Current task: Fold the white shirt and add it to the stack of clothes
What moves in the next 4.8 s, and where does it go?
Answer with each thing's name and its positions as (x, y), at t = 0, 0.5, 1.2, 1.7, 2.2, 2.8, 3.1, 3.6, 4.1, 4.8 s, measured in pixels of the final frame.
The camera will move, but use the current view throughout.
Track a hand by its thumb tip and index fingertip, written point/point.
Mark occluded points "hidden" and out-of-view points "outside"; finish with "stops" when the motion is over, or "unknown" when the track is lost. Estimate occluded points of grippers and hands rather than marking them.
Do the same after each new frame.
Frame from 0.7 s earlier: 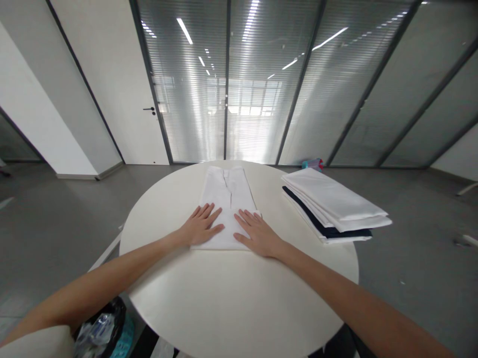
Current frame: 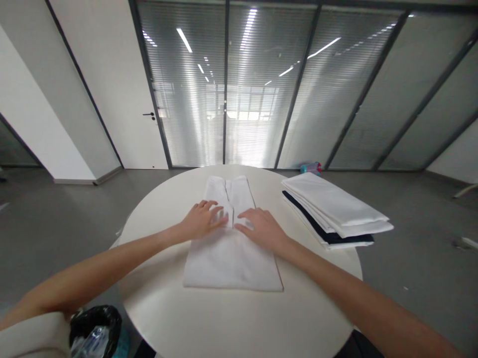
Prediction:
left hand: (225, 217)/(224, 208) (218, 174)/(214, 174) (216, 176)/(213, 172) (210, 186)/(210, 187) unknown
right hand: (237, 224)/(237, 217) (241, 183)/(249, 175) (243, 177)/(245, 174) (247, 199)/(249, 193) (250, 205)/(252, 206) (249, 210)/(249, 211) (251, 214)/(251, 214) (250, 216)/(251, 216) (247, 212)/(250, 213) (245, 209)/(249, 200)

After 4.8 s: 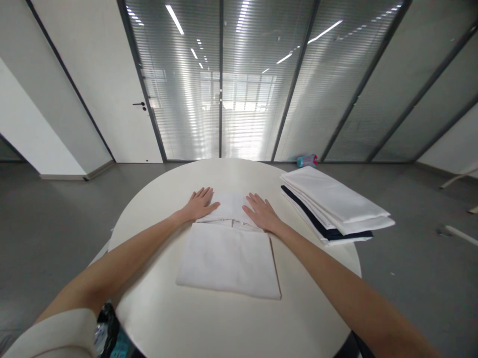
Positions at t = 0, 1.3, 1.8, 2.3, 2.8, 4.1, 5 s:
white shirt: (229, 246) (228, 250) (234, 252) (236, 250) (232, 248) (240, 247) (339, 160)
left hand: (218, 203)/(213, 190) (205, 227)/(208, 189) (205, 235)/(217, 217) (207, 231)/(219, 218) (208, 221)/(218, 218) (232, 283)/(245, 259) (301, 165)/(310, 167)
right hand: (243, 206)/(247, 196) (256, 233)/(260, 197) (266, 231)/(257, 228) (266, 230)/(251, 220) (267, 231)/(249, 224) (259, 226)/(261, 225) (378, 160)/(377, 150)

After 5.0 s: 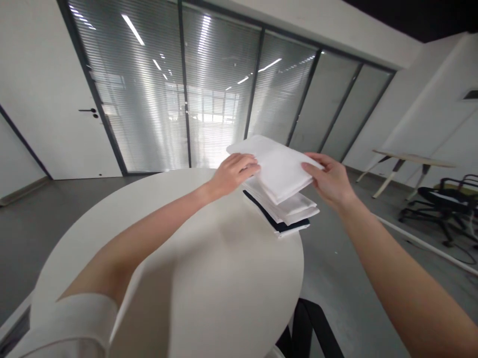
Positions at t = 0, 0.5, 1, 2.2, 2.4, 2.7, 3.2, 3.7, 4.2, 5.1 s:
white shirt: (276, 166) (287, 192) (282, 195) (232, 173) stops
stack of folded clothes: (281, 212) (281, 212) (281, 212) (234, 186) stops
left hand: (249, 171)/(256, 173) (271, 190)/(275, 182) (278, 192)/(276, 184) unknown
right hand: (299, 165)/(300, 158) (298, 181)/(298, 180) (281, 185)/(280, 186) (238, 170)/(242, 180) (244, 161)/(245, 169) (217, 213)/(207, 197) (208, 282)/(194, 245) (208, 281)/(193, 248) (208, 281)/(194, 249) (254, 169)/(247, 179)

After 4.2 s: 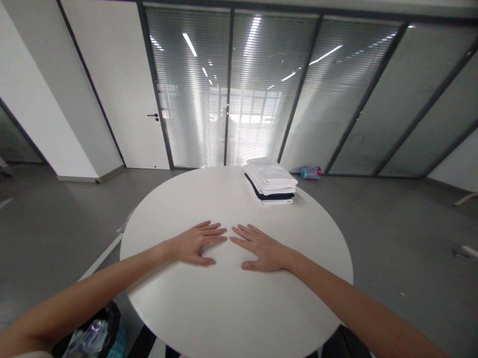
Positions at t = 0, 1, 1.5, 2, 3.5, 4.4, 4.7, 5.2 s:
white shirt: (270, 173) (270, 172) (242, 170) (189, 174) (268, 201) (267, 193) (244, 215) (241, 220)
stack of folded clothes: (271, 186) (271, 186) (244, 183) (189, 185) (198, 177) stops
right hand: (241, 271)/(230, 239) (296, 172)/(286, 182) (253, 178)/(251, 186) (217, 167)/(217, 170) (280, 195)/(283, 196) (267, 189)/(267, 186) (248, 200)/(244, 197) (274, 206)/(269, 201)

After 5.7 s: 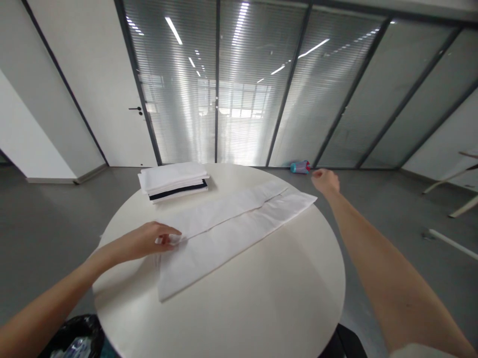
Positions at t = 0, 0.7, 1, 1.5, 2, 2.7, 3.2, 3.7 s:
white shirt: (228, 231) (222, 227) (225, 233) (241, 238) (239, 233) (242, 226) (253, 200) (237, 225)
left hand: (174, 245)/(182, 237) (191, 196)/(197, 192) (230, 214)/(230, 218) (213, 200)/(218, 201) (230, 212)/(229, 214) (232, 218)/(236, 184) (234, 193)/(232, 160) (239, 214)/(241, 201)
right hand: (310, 175)/(306, 176) (243, 216)/(239, 210) (257, 214)/(257, 215) (284, 250)/(279, 247) (253, 235)/(250, 221) (258, 189)/(258, 191) (285, 124)/(279, 135) (253, 187)/(249, 179)

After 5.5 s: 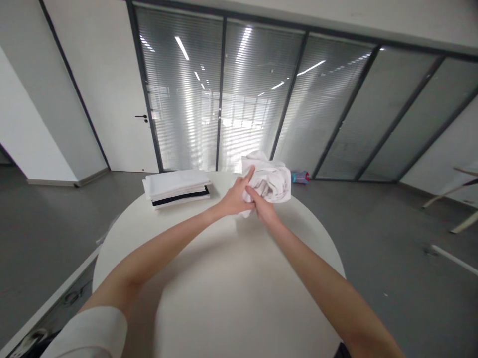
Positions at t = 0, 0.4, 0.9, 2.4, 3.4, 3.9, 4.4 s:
white shirt: (267, 180) (260, 181) (255, 188) (251, 191) stops
white shirt: (176, 182) (176, 181) (178, 180) (232, 239) (213, 262) (216, 266) (221, 280)
left hand: (258, 207)/(254, 170) (196, 182)/(198, 174) (177, 180)/(175, 176) (165, 240)/(173, 232) (138, 243)/(154, 239) (193, 271)/(198, 258) outside
right hand: (246, 188)/(250, 181) (246, 191)/(248, 174) (234, 196)/(235, 182) (302, 216)/(297, 220) (251, 204)/(247, 202) (227, 238)/(231, 229) (233, 210)/(235, 215)

